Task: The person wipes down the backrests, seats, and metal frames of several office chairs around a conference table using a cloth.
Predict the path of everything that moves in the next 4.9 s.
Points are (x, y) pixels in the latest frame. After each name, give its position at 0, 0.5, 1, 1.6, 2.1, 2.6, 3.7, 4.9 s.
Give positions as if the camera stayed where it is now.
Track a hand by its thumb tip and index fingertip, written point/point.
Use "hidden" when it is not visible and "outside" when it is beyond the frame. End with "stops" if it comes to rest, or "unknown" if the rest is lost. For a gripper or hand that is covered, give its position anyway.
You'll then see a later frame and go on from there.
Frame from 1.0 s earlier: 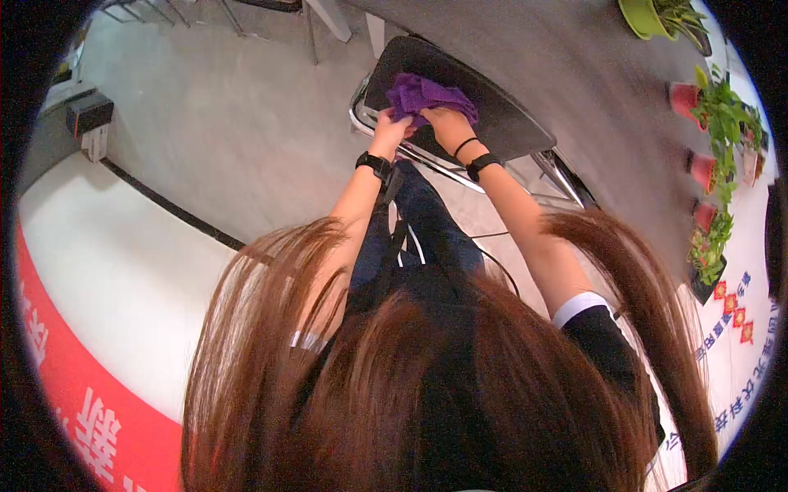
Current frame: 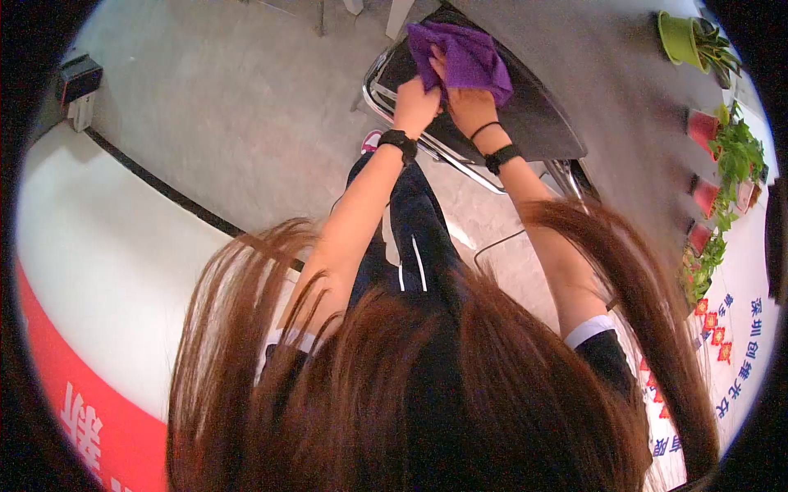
purple cleaning cloth: (462, 61) (417, 80) (549, 120) (571, 161) (517, 149) (393, 62) (439, 159) (364, 100)
left hand: (437, 87)/(437, 87) (407, 107)/(410, 115) (528, 147)/(519, 149) (548, 177)/(541, 172) (498, 145)/(493, 135) (375, 84)/(374, 94) (426, 151)/(442, 135) (355, 124)/(359, 85)
right hand: (446, 91)/(437, 64) (417, 108)/(411, 101) (522, 137)/(539, 107) (541, 161)/(577, 154) (481, 133)/(498, 138) (379, 94)/(383, 77) (441, 166)/(434, 146) (366, 115)/(363, 88)

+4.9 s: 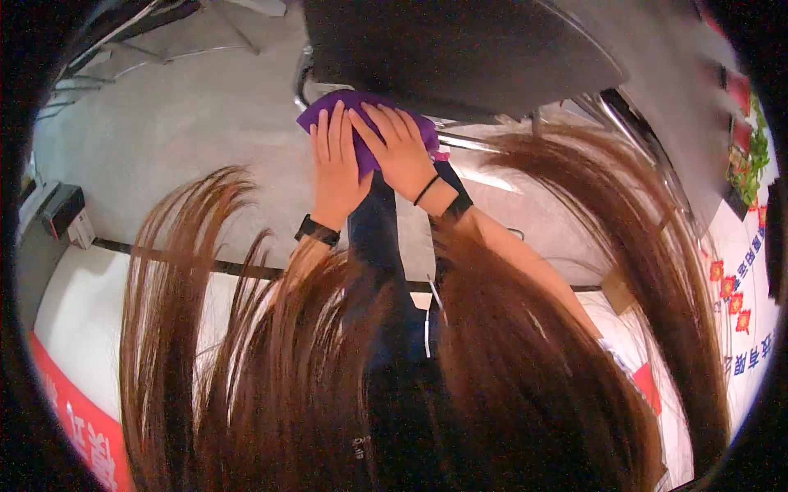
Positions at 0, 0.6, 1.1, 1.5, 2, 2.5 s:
purple cleaning cloth: (364, 127) (400, 122) (371, 100) (345, 124) (307, 130) (291, 128)
left hand: (366, 162)/(349, 111) (414, 159)/(400, 114) (400, 111)/(388, 74) (338, 158)/(343, 114) (299, 145)/(298, 109) (283, 142)/(277, 112)
right hand: (376, 145)/(355, 112) (422, 142)/(406, 111) (394, 106)/(390, 76) (360, 149)/(347, 115) (314, 139)/(305, 106) (296, 135)/(286, 104)

